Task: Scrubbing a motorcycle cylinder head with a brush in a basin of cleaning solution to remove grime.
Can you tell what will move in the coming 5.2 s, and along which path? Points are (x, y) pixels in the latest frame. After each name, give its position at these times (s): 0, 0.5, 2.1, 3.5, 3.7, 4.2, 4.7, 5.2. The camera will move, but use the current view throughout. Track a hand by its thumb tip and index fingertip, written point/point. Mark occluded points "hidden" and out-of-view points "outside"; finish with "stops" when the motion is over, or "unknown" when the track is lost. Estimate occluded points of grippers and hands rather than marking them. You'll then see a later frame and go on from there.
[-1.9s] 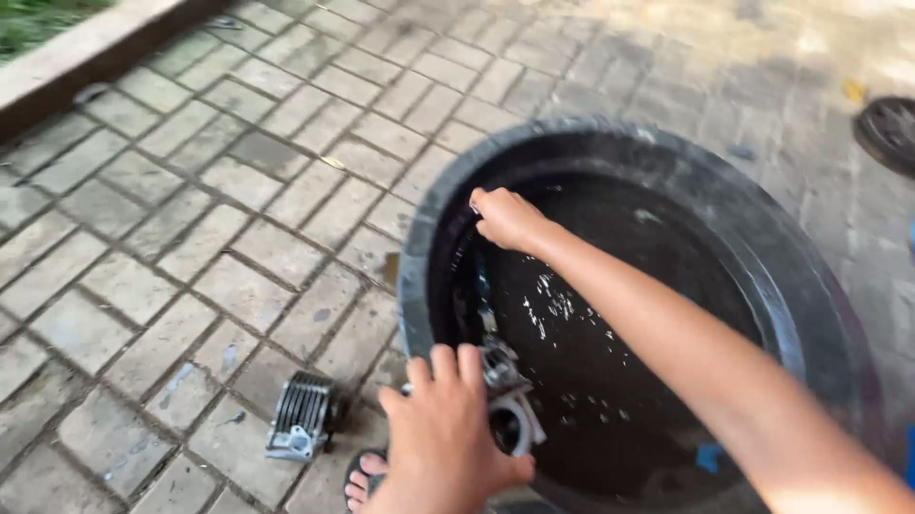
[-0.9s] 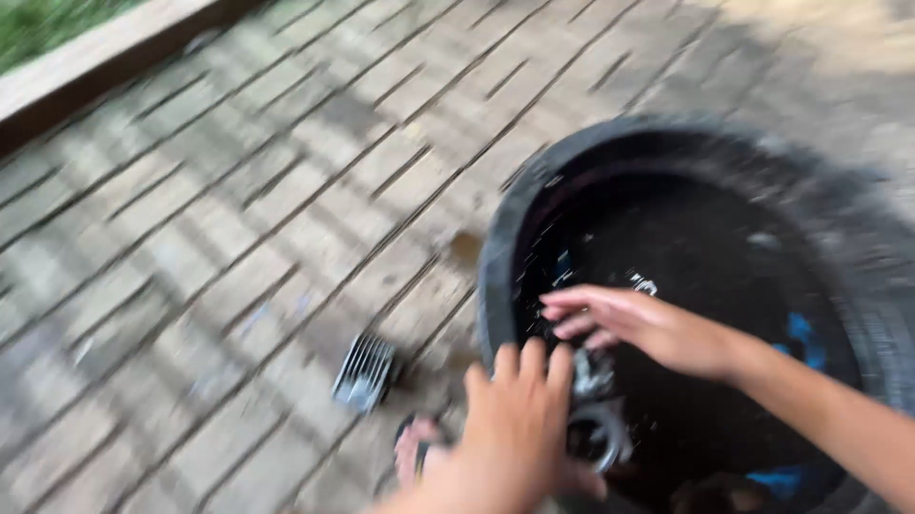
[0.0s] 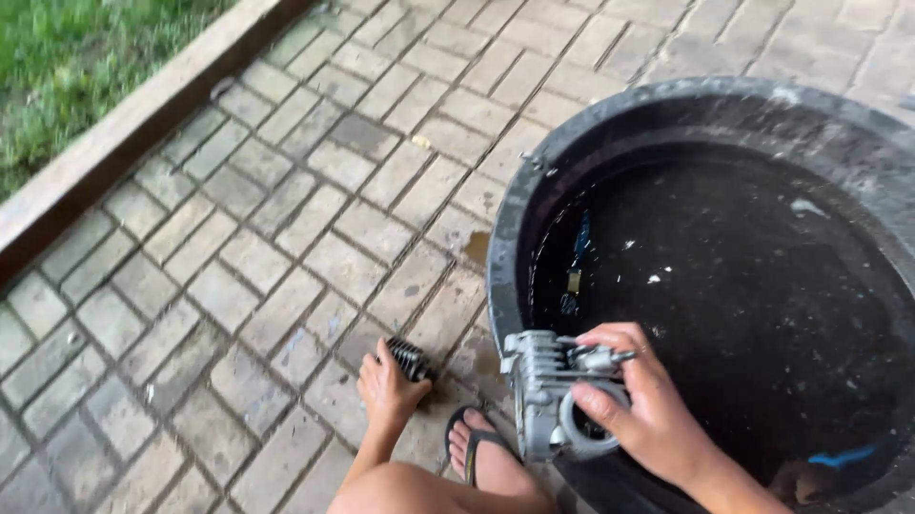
silver cylinder head: (565, 395) (573, 387) hidden hidden hidden (587, 397) stops
finned cylinder block: (406, 366) (462, 231) (745, 356) hidden hidden hidden hidden hidden
blue-handled paintbrush: (579, 254) (579, 254) (579, 254) (579, 254) (579, 254) (579, 254) (579, 254) (597, 223)
left hand: (426, 384)/(379, 342) (453, 205)/(437, 214) (733, 355)/(716, 321) (699, 282)/(699, 279) (739, 277)/(744, 264) (608, 396)/(588, 337) (621, 421)/(571, 351) (603, 428)/(564, 341)
right hand: (578, 389)/(576, 347) (589, 364)/(577, 339) unknown

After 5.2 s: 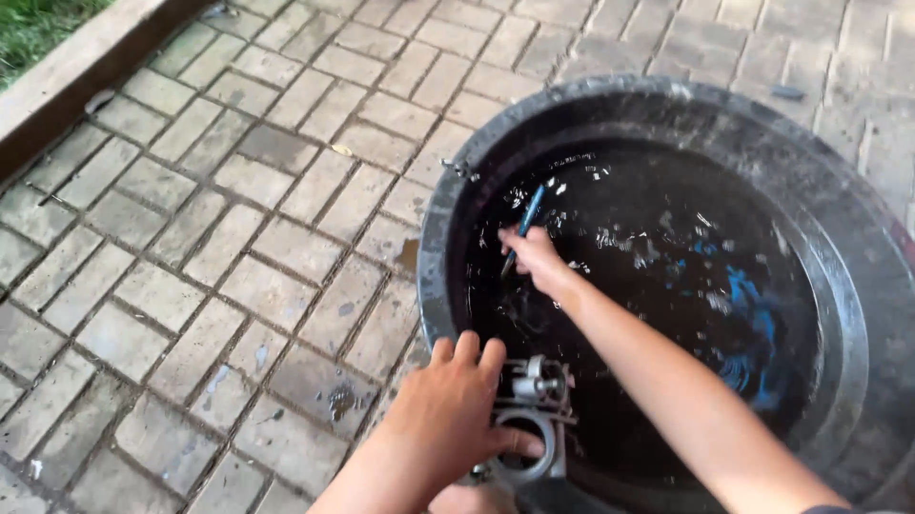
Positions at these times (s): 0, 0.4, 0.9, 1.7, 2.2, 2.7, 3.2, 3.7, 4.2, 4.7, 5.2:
silver cylinder head: (526, 417) (516, 415) (519, 417) (512, 420) (524, 416) (509, 441) (515, 436) (519, 431) (554, 427) (584, 406) (586, 406)
blue-handled paintbrush: (525, 226) (684, 291) (745, 466) (705, 448) (735, 458) (686, 376) (767, 467) (720, 441) (672, 384) (834, 458) (859, 448)
left hand: (539, 451)/(494, 362) (527, 447)/(493, 362) (546, 423)/(492, 363) (544, 431)/(498, 360) (543, 434)/(499, 361) (512, 465)/(490, 392) (518, 462)/(494, 389) (526, 450)/(491, 394) (574, 444)/(521, 385) (603, 441)/(560, 386) (605, 459)/(589, 378)
right hand: (502, 230)/(507, 239) (645, 291)/(630, 283) (645, 462)/(632, 464) (646, 456)/(636, 464) (677, 445)/(662, 458) (651, 389)/(641, 385) (693, 470)/(670, 487) (688, 449)/(668, 471) (652, 388)/(647, 404) (763, 467)/(740, 481) (794, 467)/(754, 466)

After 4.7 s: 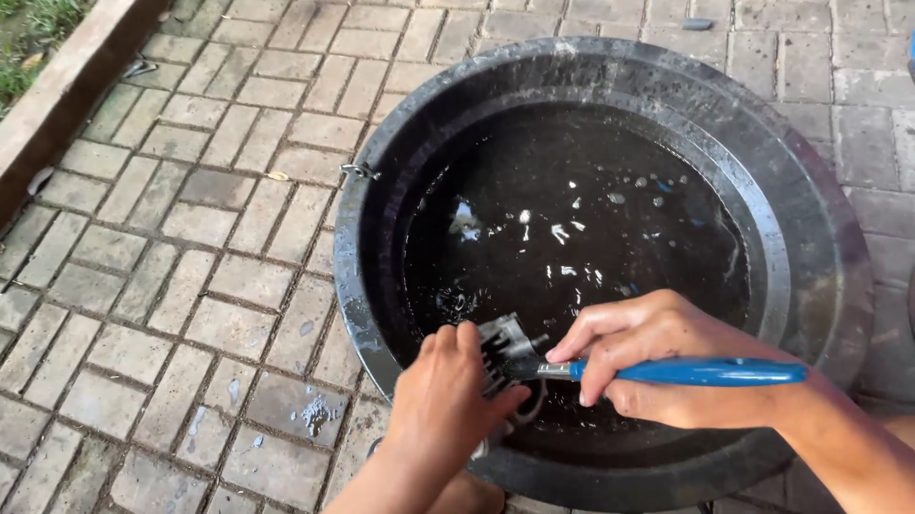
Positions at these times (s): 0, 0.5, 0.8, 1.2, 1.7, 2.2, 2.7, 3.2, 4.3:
blue-handled paintbrush: (650, 371) (683, 357) (678, 398) (662, 399) (666, 378) (650, 386) (666, 388) (638, 356) (675, 350)
left hand: (524, 403)/(473, 361) (523, 420)/(503, 348) (517, 375)/(506, 328) (516, 366)/(511, 333) (515, 363)/(503, 331) (517, 363)/(508, 333) (516, 357)/(517, 338) (514, 357)/(513, 333) (509, 344)/(507, 347)
right hand: (598, 394)/(592, 412) (633, 387)/(616, 395) (615, 392)/(603, 392) (599, 387)/(597, 387) (605, 372)/(603, 370) (601, 389)/(601, 383) (600, 387)/(600, 384) (625, 367)/(627, 378) (628, 349)/(623, 347)

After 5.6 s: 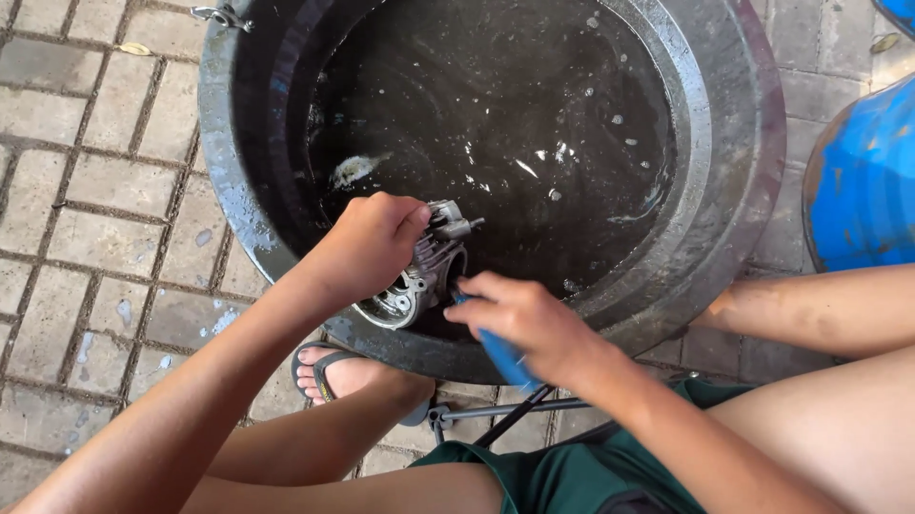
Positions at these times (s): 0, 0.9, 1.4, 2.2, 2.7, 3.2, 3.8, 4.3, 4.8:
silver cylinder head: (419, 266) (423, 262) (422, 263) (416, 265) (413, 261) (416, 261) (413, 252) (444, 255) (421, 262)
blue-handled paintbrush: (493, 340) (553, 250) (518, 309) (498, 285) (519, 277) (532, 268) (523, 258) (522, 215) (509, 231)
left hand: (419, 212)/(427, 220) (419, 212)/(429, 216) (440, 242)/(430, 218) (436, 223)/(427, 217) (434, 213)/(428, 219) (430, 213)/(427, 221) (418, 252)/(411, 228) (473, 238)/(482, 175) (438, 256)/(440, 214)
right hand: (474, 324)/(464, 312) (534, 269)/(527, 265) (476, 315)/(478, 318) (462, 282)/(453, 289) (472, 269)/(461, 279) (481, 256)/(471, 261) (479, 254)/(467, 242) (479, 213)/(464, 222) (463, 223)/(453, 227)

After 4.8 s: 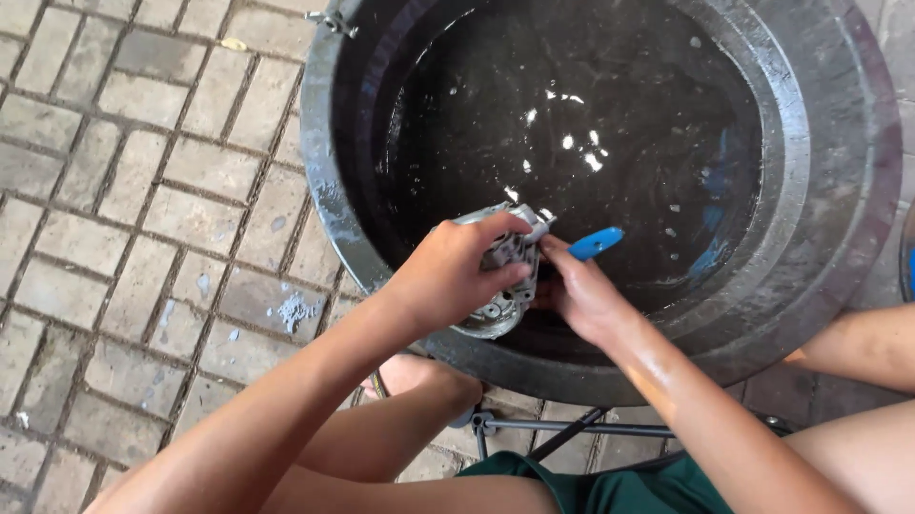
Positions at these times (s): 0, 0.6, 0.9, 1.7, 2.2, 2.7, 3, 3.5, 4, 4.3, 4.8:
silver cylinder head: (496, 271) (488, 225) (491, 246) (480, 255) (484, 252) (484, 246) (485, 252) (485, 250) (494, 248) (495, 248) (485, 250)
blue-handled paintbrush: (583, 248) (662, 246) (603, 267) (531, 289) (565, 297) (523, 326) (494, 343) (508, 324) (495, 342) (494, 350) (508, 328)
left hand: (524, 270)/(527, 227) (502, 218)/(505, 199) (493, 247)/(496, 227) (509, 260)/(513, 240) (508, 239)/(509, 219) (502, 232)/(499, 213) (493, 241)/(492, 220) (495, 230)/(498, 223) (498, 232)/(503, 217) stops
right hand: (537, 235)/(525, 238) (620, 251)/(608, 243) (582, 282)/(579, 284) (502, 311)/(505, 307) (512, 298)/(503, 293) (484, 333)/(470, 323) (490, 333)/(468, 315) (498, 317)/(480, 301) (493, 325)/(480, 314) (493, 329)/(477, 316) (499, 336)/(494, 319)

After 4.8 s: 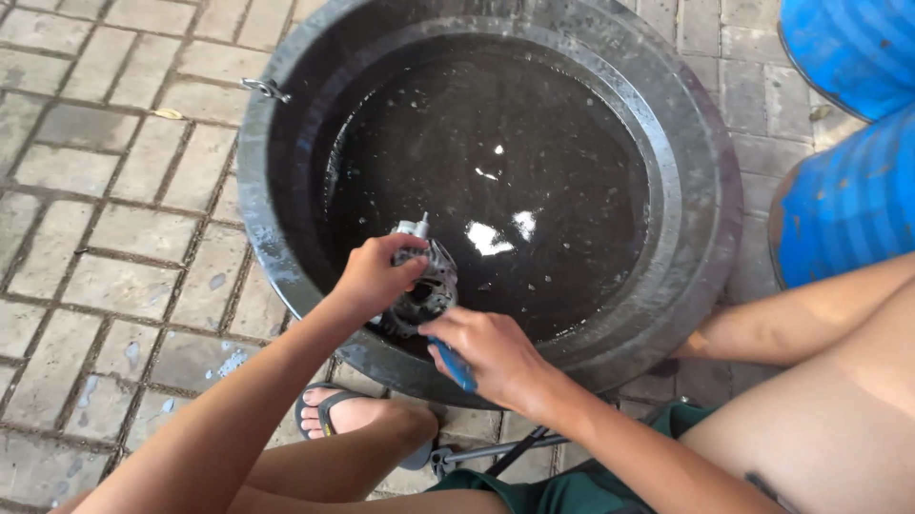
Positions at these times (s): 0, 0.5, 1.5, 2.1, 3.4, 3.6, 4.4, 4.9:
blue-handled paintbrush: (443, 354) (541, 243) stops
slim metal wrench: (769, 493) hidden hidden (611, 223) (441, 347) (435, 349) (441, 345) (529, 250)
left hand: (425, 261)/(425, 247) (423, 262)/(427, 252) (425, 263)/(425, 254) (406, 243)/(438, 256) (424, 258)/(433, 244) (424, 260)/(431, 243) (440, 260)/(438, 244) (430, 264)/(427, 244)
right hand: (428, 355)/(423, 341) (542, 392)/(493, 356) unknown

